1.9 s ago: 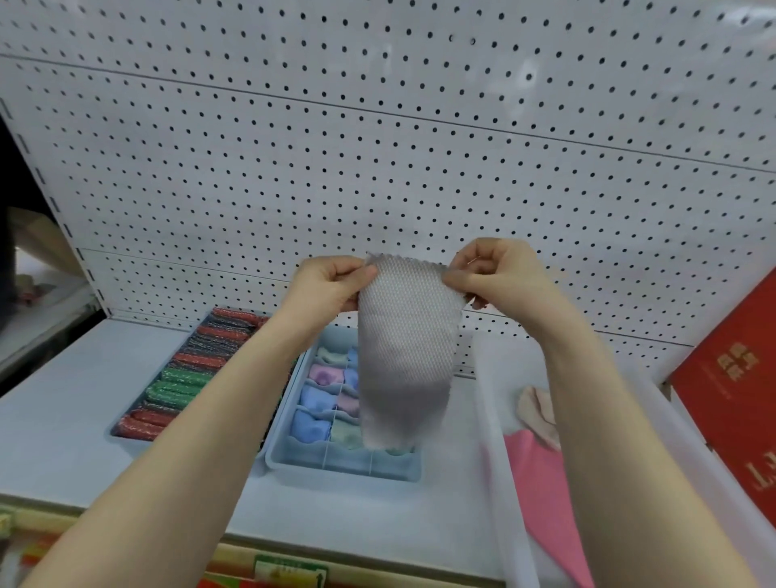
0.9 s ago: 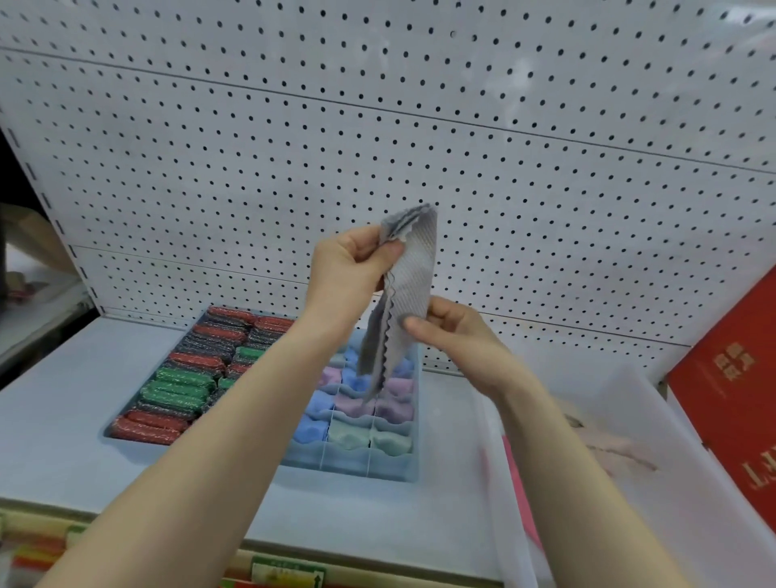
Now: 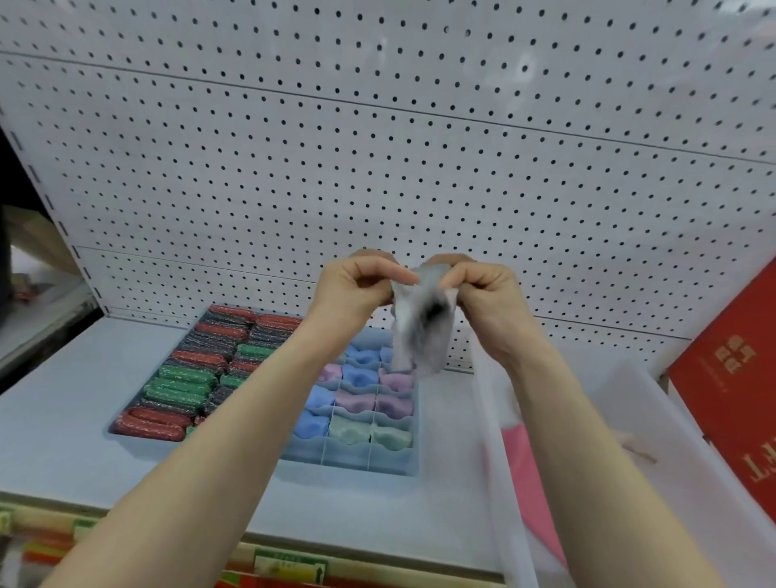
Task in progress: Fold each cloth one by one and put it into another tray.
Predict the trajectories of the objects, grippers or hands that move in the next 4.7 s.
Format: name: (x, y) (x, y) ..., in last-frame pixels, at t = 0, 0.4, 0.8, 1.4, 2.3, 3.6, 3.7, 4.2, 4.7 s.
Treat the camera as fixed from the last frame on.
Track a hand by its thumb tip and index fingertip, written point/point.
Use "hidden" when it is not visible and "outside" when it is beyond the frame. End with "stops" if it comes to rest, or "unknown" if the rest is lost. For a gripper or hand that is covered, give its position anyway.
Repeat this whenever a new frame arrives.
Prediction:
gray cloth: (423, 318) (409, 315) (396, 293) (391, 328) (344, 405) (296, 449) (302, 451) stops
beige cloth: (630, 446) (630, 446) (630, 446) (630, 446) (630, 446) (630, 446) (630, 446) (630, 446) (579, 401)
left hand: (391, 293)/(413, 282) (370, 270)/(397, 250) (383, 294)/(364, 264) (381, 308)/(386, 298) (318, 391)/(334, 380) (270, 446)/(272, 425) (270, 446)/(272, 426) (309, 414)/(320, 405) (462, 384)/(470, 372)
right hand: (445, 300)/(431, 293) (420, 294)/(417, 283) (427, 317)/(408, 264) (412, 315)/(397, 302) (357, 402)/(340, 383) (303, 456)/(310, 445) (297, 453)/(307, 439) (450, 380)/(444, 382) (571, 399)/(568, 400)

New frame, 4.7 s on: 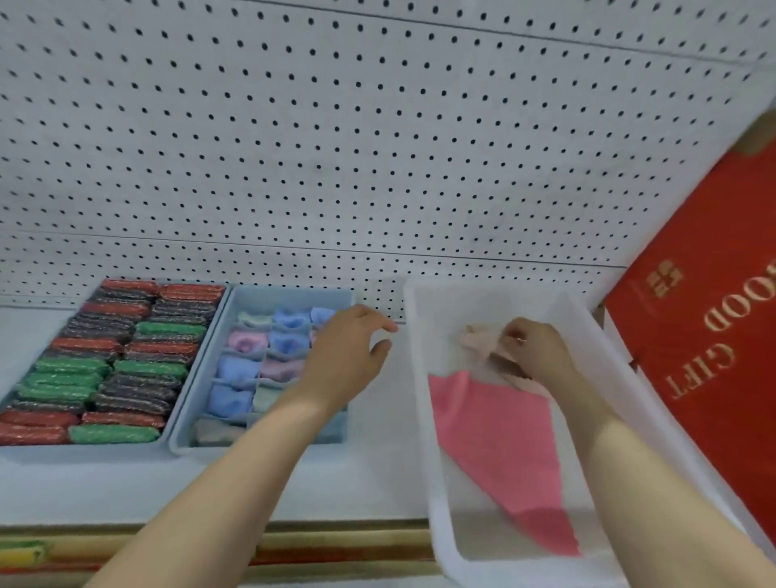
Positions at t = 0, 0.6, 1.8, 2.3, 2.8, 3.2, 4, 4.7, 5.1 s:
beige cloth: (495, 352) (458, 295) (389, 267) (349, 321) (363, 297) (352, 305) (352, 285) (370, 311) (339, 290)
left hand: (386, 342)/(395, 327) (435, 217)/(409, 242) (273, 209)/(273, 208) (276, 208)/(303, 201) (334, 215)/(326, 148) (313, 227)/(314, 226) (310, 286)/(282, 302) (335, 246)/(336, 235) (308, 216)/(313, 221)
right hand: (507, 341)/(504, 343) (494, 229)/(490, 219) (441, 151)/(429, 175) (334, 266)/(336, 266) (327, 210)/(345, 187) (343, 224)/(357, 224) (356, 184)/(360, 198) (335, 221)/(340, 226) (357, 225)/(366, 235)

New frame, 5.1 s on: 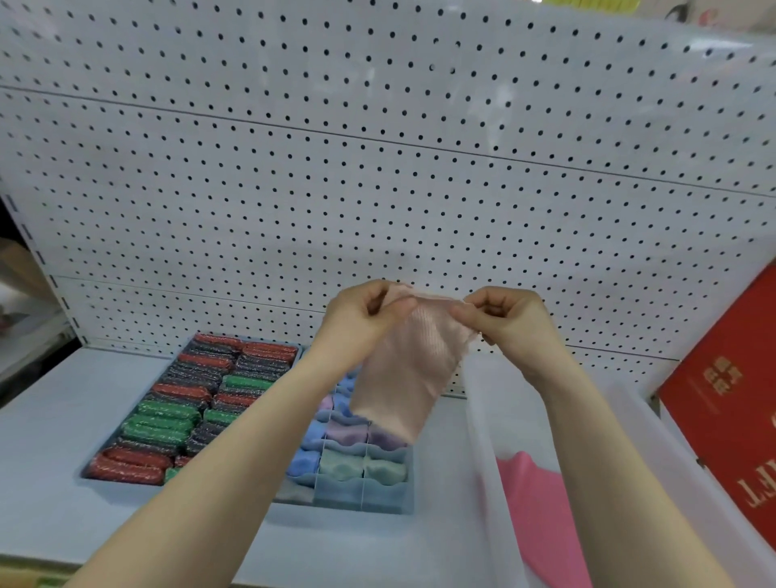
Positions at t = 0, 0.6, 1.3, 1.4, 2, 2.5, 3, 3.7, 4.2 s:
beige cloth: (412, 361) (406, 371) (399, 358) (399, 357) (402, 353) (426, 346) (423, 334) (406, 324) (392, 327)
left hand: (412, 300)/(413, 304) (389, 300)/(394, 304) (403, 293)/(399, 308) (416, 285)/(422, 290) (408, 294)/(416, 286) (415, 363)/(417, 352) (395, 330)/(407, 322) (395, 321)/(371, 285) (388, 327)/(379, 306)
right hand: (452, 310)/(459, 319) (449, 305)/(452, 310) (433, 289)/(439, 299) (430, 276)/(432, 289) (414, 315)/(412, 300) (433, 291)/(431, 292) (440, 331)/(423, 318) (439, 337)/(419, 286) (416, 326)/(406, 344)

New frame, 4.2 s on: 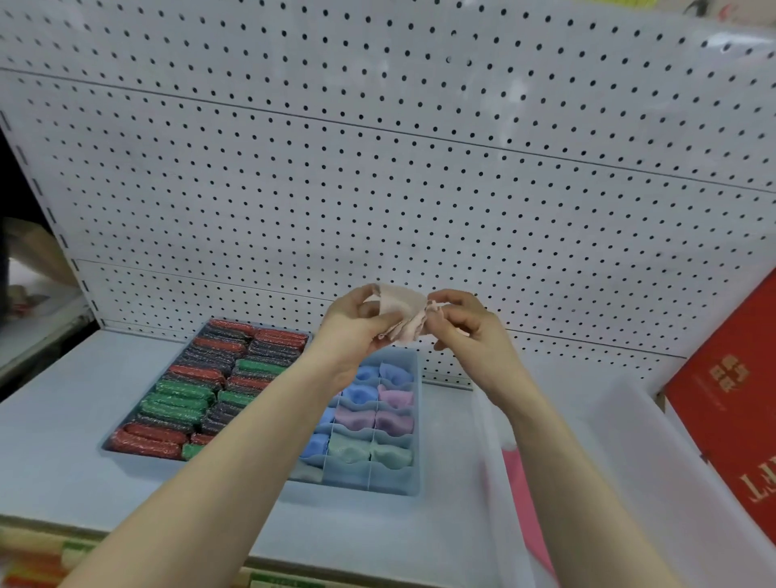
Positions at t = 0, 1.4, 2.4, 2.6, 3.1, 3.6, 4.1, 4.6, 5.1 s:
beige cloth: (404, 313) (379, 348) (343, 459) (328, 464) (327, 474) (351, 477) stops
bright pink cloth: (523, 504) (523, 504) (523, 504) (523, 504) (523, 504) (523, 504) (546, 438) (453, 339) (412, 367)
left hand: (399, 314)/(390, 294) (371, 355)/(362, 313) (312, 449)/(322, 434) (312, 457)/(314, 460) (311, 457)/(310, 464) (385, 424)/(399, 421) (511, 399)/(494, 332) (407, 256)/(403, 264) (431, 311)/(439, 297)
right hand: (427, 313)/(416, 329) (389, 357)/(383, 359) (363, 474)/(360, 460) (348, 479)/(349, 462) (346, 478)/(339, 470) (536, 434)/(535, 427) (522, 394)/(520, 402) (530, 320)/(563, 333) (435, 324)/(435, 319)

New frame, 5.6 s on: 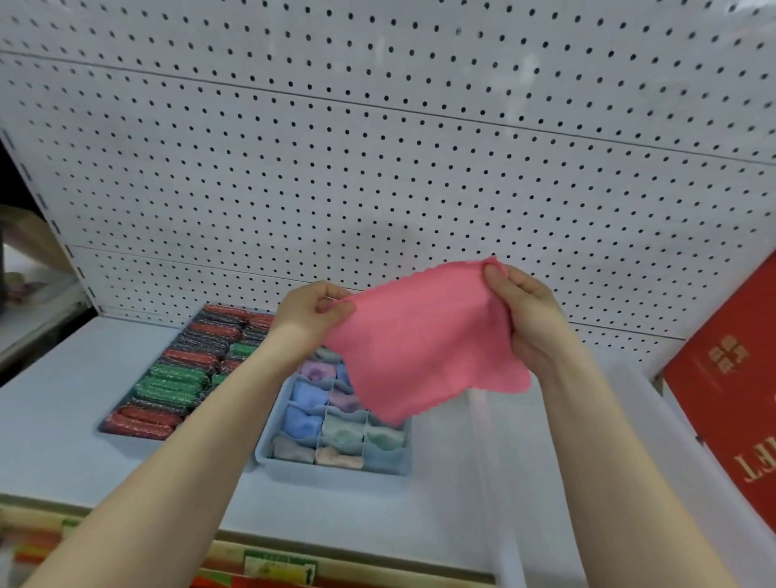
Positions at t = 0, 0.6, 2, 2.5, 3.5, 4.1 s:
bright pink cloth: (427, 339) (409, 353) (394, 356) (395, 336) (413, 350) (402, 324)
left hand: (351, 306)/(353, 302) (407, 287)/(414, 281) (393, 281)/(401, 279) (391, 280)/(406, 259) (381, 323)/(406, 318) (391, 325)/(373, 300)
right hand: (482, 270)/(468, 272) (433, 297)/(430, 294) (432, 287)/(440, 295) (445, 263)/(430, 272) (437, 318)/(416, 305) (427, 334)/(404, 318)

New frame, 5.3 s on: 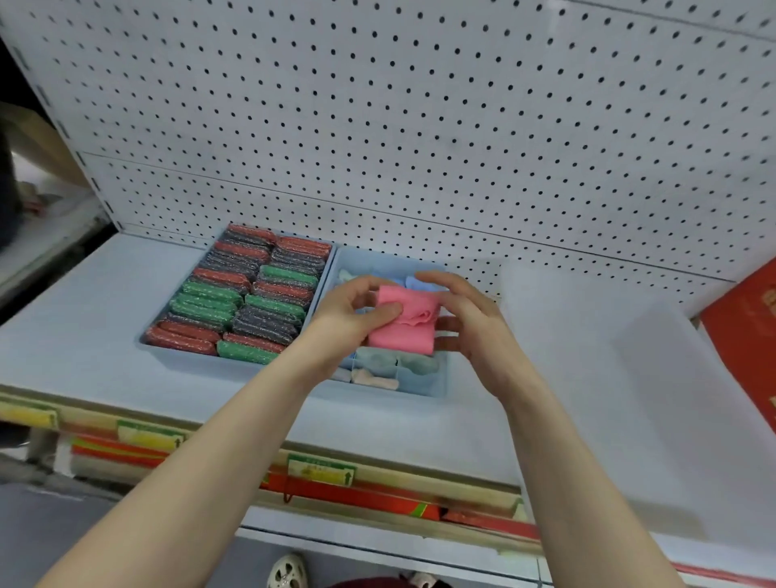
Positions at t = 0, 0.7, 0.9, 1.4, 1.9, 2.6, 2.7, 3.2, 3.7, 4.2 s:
bright pink cloth: (406, 320) (410, 357) (410, 374) (405, 381) (403, 384) (416, 379) stops
left hand: (397, 307)/(398, 291) (391, 362)/(394, 330) (379, 375)/(378, 367) (375, 370)/(369, 382) (374, 368)/(368, 380) (376, 269)/(384, 263) (383, 271)/(388, 271) (390, 282)/(395, 281) (360, 277)/(370, 271) (343, 273)/(357, 279)
right hand: (437, 303)/(415, 287) (416, 366)/(412, 349) (424, 382)/(417, 372) (404, 376)/(417, 384) (404, 380)/(407, 379) (421, 288)/(415, 279) (416, 287)/(414, 280) (417, 291)/(416, 288) (399, 279)/(393, 274) (390, 284)/(387, 284)

